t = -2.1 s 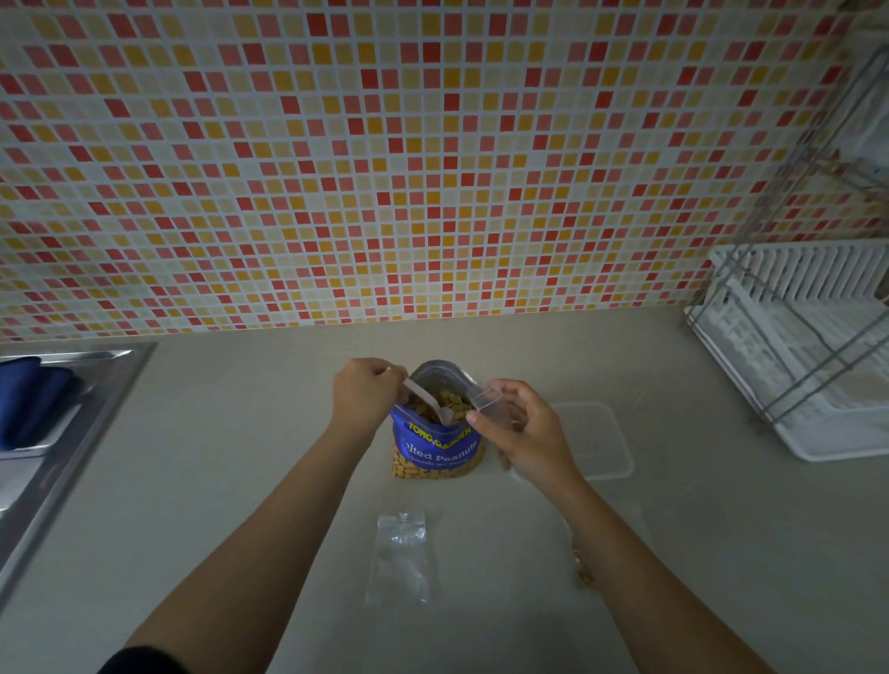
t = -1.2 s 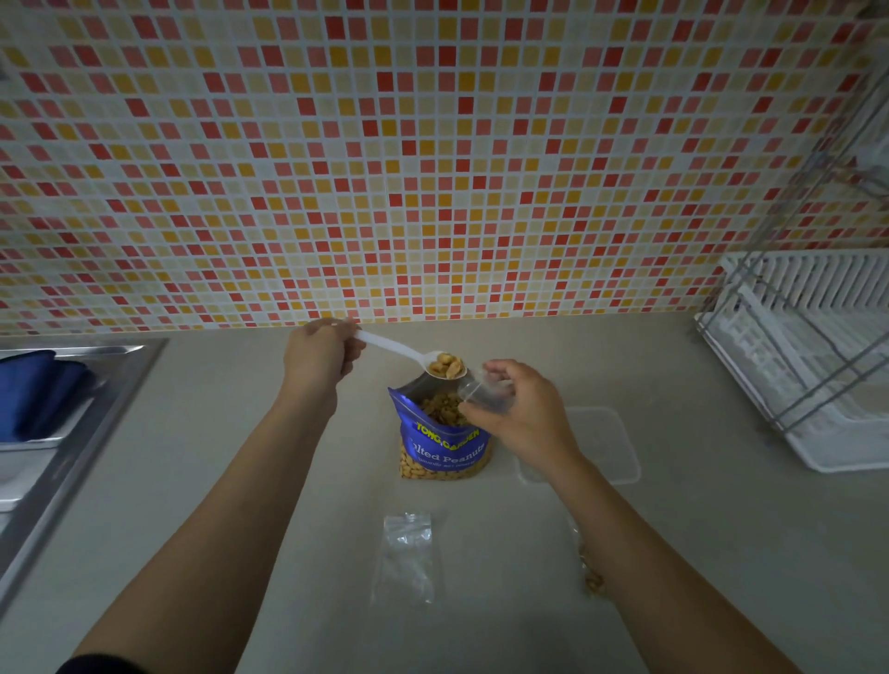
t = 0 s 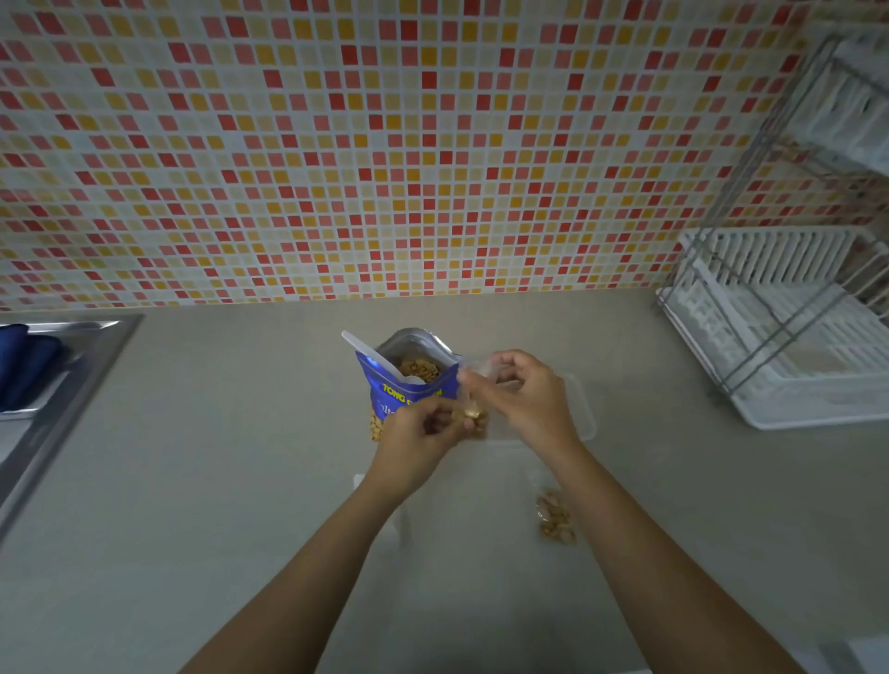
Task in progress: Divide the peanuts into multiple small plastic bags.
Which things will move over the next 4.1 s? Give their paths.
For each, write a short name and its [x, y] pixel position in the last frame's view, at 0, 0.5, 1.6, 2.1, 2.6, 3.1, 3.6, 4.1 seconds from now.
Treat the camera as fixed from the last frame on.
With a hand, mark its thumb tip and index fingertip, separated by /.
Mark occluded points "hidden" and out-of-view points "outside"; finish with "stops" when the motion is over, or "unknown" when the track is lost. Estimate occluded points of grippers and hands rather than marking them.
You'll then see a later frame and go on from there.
small clear zip bag: [476, 400] [510, 503] [511, 513] stops
small clear zip bag: [375, 509] [375, 509] [383, 514] [391, 503] [421, 508] [407, 446] [418, 410] [427, 391]
left hand: [470, 424]/[470, 418] [503, 518]/[494, 503] [376, 514]/[358, 491] [363, 496]/[373, 487] [361, 498]/[361, 495] [382, 432]/[398, 420] [376, 395]/[391, 384] [395, 380]/[403, 362]
right hand: [469, 373]/[486, 372] [521, 472]/[522, 473] [390, 495]/[400, 485] [406, 489]/[402, 486] [426, 473]/[429, 466] [414, 446]/[428, 405] [452, 419]/[456, 374] [402, 423]/[426, 344]

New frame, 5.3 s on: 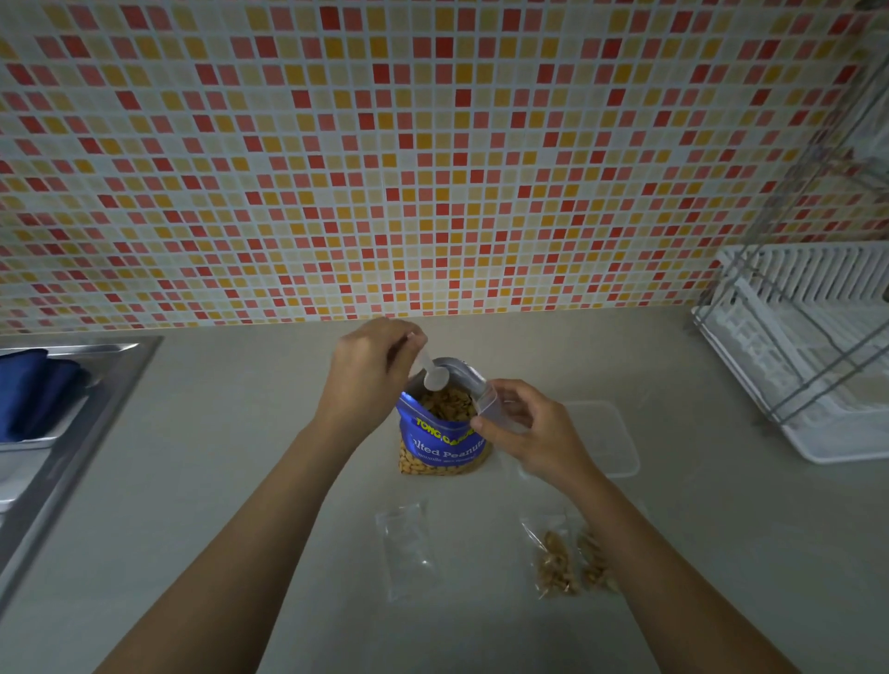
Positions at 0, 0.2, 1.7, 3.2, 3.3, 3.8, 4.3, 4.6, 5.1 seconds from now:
white plastic spoon: [425, 360] hidden [425, 388] [428, 391] [430, 392] [429, 383] [400, 371] [400, 349] [434, 342]
small clear zip bag: [500, 411] [500, 410] [501, 412] [509, 408] [510, 409] [510, 409] [498, 402] [475, 395] [478, 388]
left hand: [414, 331]/[415, 337] [432, 375]/[428, 382] [376, 364]/[388, 372] [400, 357]/[407, 372] [406, 359]/[416, 376] [391, 356]/[404, 361] [345, 344]/[357, 347] [350, 315]/[362, 321] [411, 299]/[420, 305]
right hand: [473, 426]/[482, 389] [474, 426]/[484, 389] [475, 425]/[487, 386] [482, 404]/[499, 377] [483, 405]/[500, 378] [488, 403]/[501, 378] [467, 414]/[488, 374] [446, 406]/[467, 369] [443, 391]/[467, 359]

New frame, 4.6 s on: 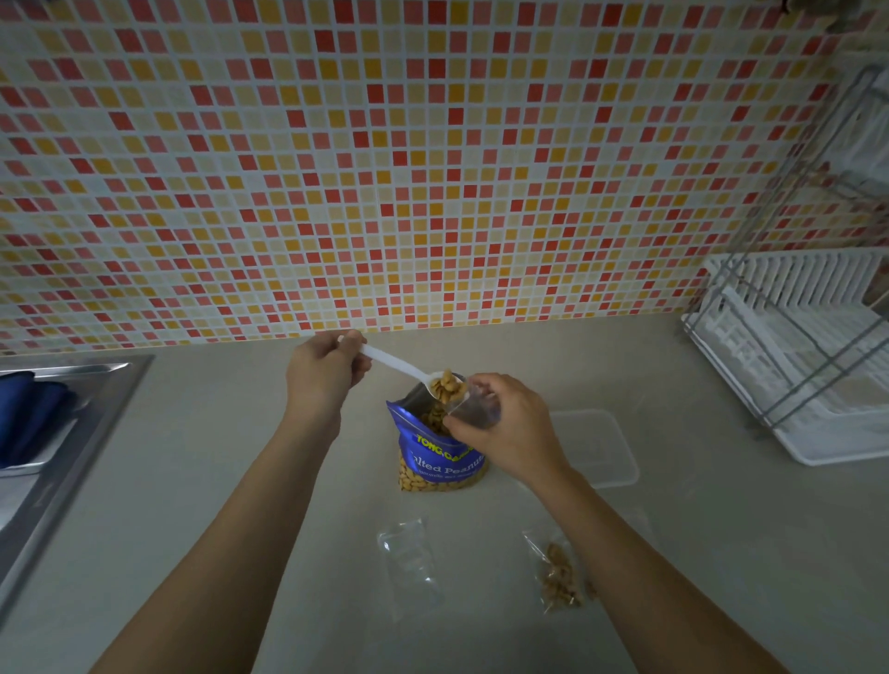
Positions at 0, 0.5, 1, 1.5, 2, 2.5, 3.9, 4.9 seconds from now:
white plastic spoon: [399, 364] [435, 357] [415, 405] [405, 398] [405, 398] [405, 398] [405, 398] hidden
small clear zip bag: [476, 409] [479, 402] [502, 432] [508, 480] [509, 570] stops
small clear zip bag: [410, 567] [410, 567] [410, 567] [410, 567] [410, 567] [410, 567] [453, 478] [471, 433]
left hand: [349, 332]/[361, 337] [413, 316]/[421, 322] [394, 377]/[380, 368] [509, 504]/[511, 504] [515, 578]/[496, 588] [519, 588]/[501, 558] [405, 448]/[424, 446] [416, 419]/[434, 411]
right hand: [447, 420]/[467, 383] [444, 406]/[467, 373] [488, 399]/[516, 408] [500, 451]/[521, 448] [560, 566]/[547, 547] [556, 580]/[549, 552] [463, 457]/[483, 429] [505, 431]/[516, 386]

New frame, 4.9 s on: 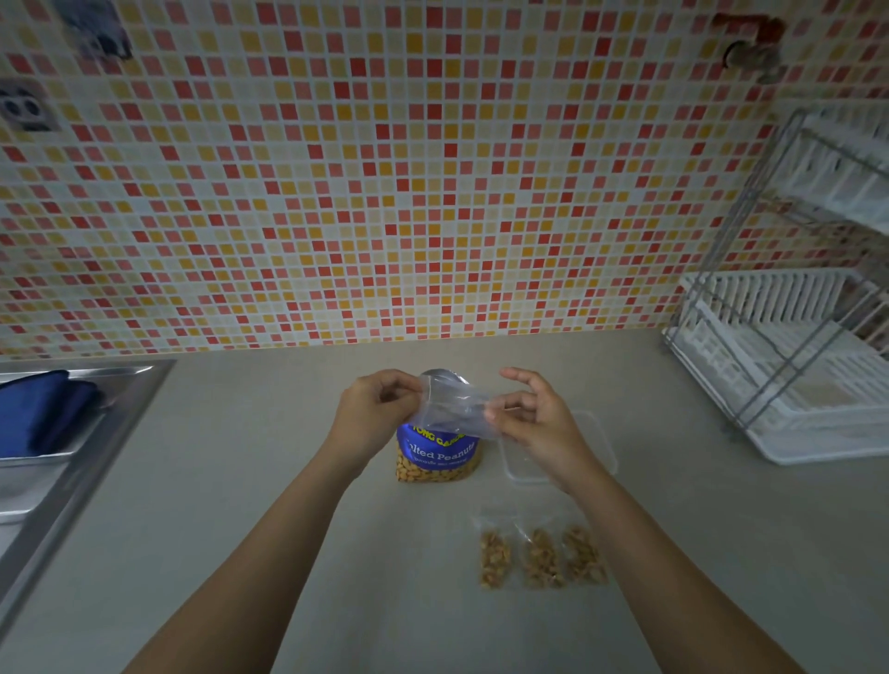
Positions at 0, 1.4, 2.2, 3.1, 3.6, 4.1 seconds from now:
white plastic spoon: hidden [432, 396] [428, 403] [410, 397] [393, 373] [422, 360]
small clear zip bag: [457, 407] [480, 402] [487, 407] [496, 398] [474, 392] [460, 394]
left hand: [410, 400]/[426, 391] [418, 368]/[419, 371] [403, 375]/[415, 388] [371, 369]/[383, 379] [349, 347]/[361, 352] [405, 321]/[411, 333]
right hand: [488, 411]/[499, 373] [459, 416]/[471, 389] [463, 425]/[471, 392] [470, 412]/[484, 376] [450, 410]/[468, 372] [432, 408]/[448, 375]

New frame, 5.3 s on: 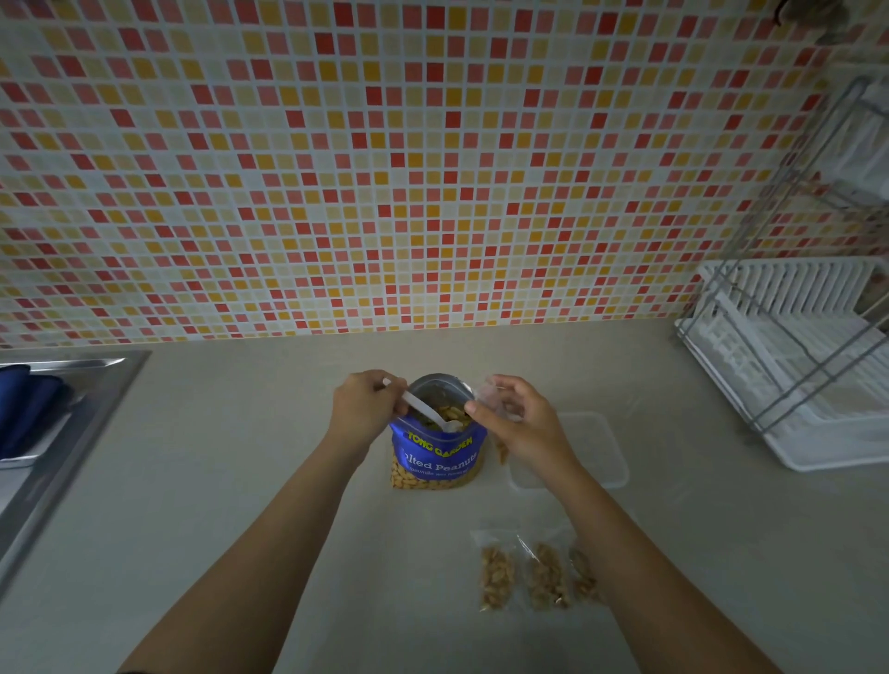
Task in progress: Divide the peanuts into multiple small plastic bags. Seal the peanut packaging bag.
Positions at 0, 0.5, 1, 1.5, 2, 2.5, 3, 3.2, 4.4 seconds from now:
white plastic spoon: [422, 406] [418, 398] [384, 369] [428, 357] [396, 411] [396, 411] [396, 411] [396, 411] [319, 373]
small clear zip bag: [497, 416] [507, 410] [474, 405] [470, 393] [480, 430] [467, 495] [452, 569] stops
left hand: [397, 377]/[409, 392] [371, 377]/[384, 384] [331, 348]/[344, 350] [399, 314]/[403, 323] [393, 376]/[364, 356] [456, 523]/[460, 512] [440, 576]/[431, 557] [444, 575]/[430, 555] [279, 372]/[284, 366]
right hand: [468, 404]/[486, 376] [477, 397]/[498, 372] [450, 420]/[474, 375] [440, 400]/[467, 366] [460, 399]/[492, 389] [456, 482]/[472, 469] [465, 530]/[467, 529] [469, 539]/[469, 530] [495, 404]/[491, 404]

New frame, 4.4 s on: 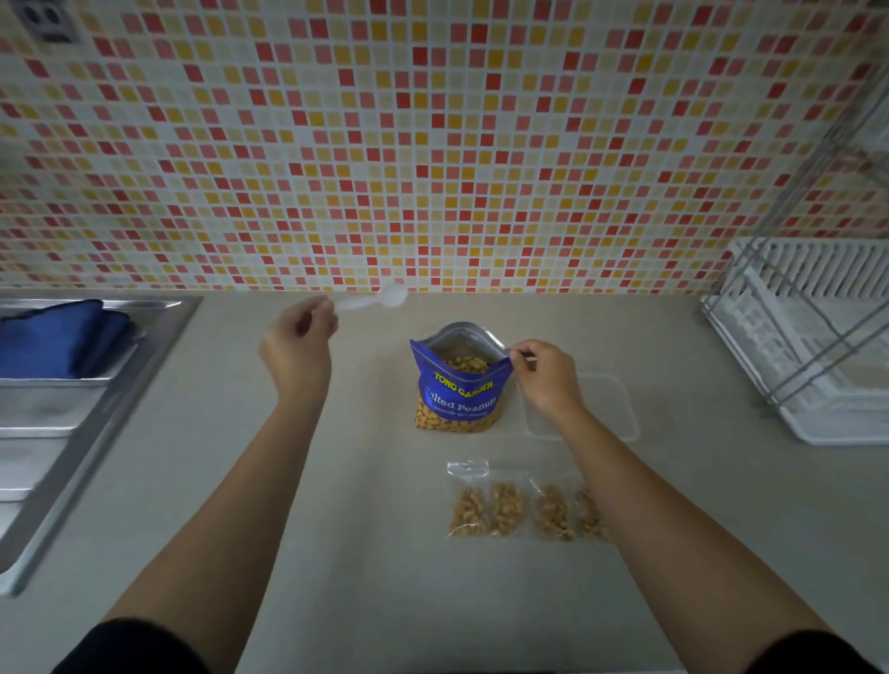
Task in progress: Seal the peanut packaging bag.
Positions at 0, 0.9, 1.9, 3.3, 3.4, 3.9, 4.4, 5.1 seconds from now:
white plastic spoon: [361, 302] [383, 413] stops
left hand: [325, 303]/[328, 300] [381, 462]/[382, 470] [410, 357]/[417, 349] [460, 363]/[457, 360] [460, 364]/[456, 360] [484, 355]/[484, 358] [488, 354]/[485, 357] [444, 348]/[440, 349]
right hand: [515, 352]/[511, 353] [514, 352]/[509, 352] [505, 372]/[509, 370] [500, 370]/[500, 369] [501, 368]/[501, 368] [503, 364]/[501, 364] stops

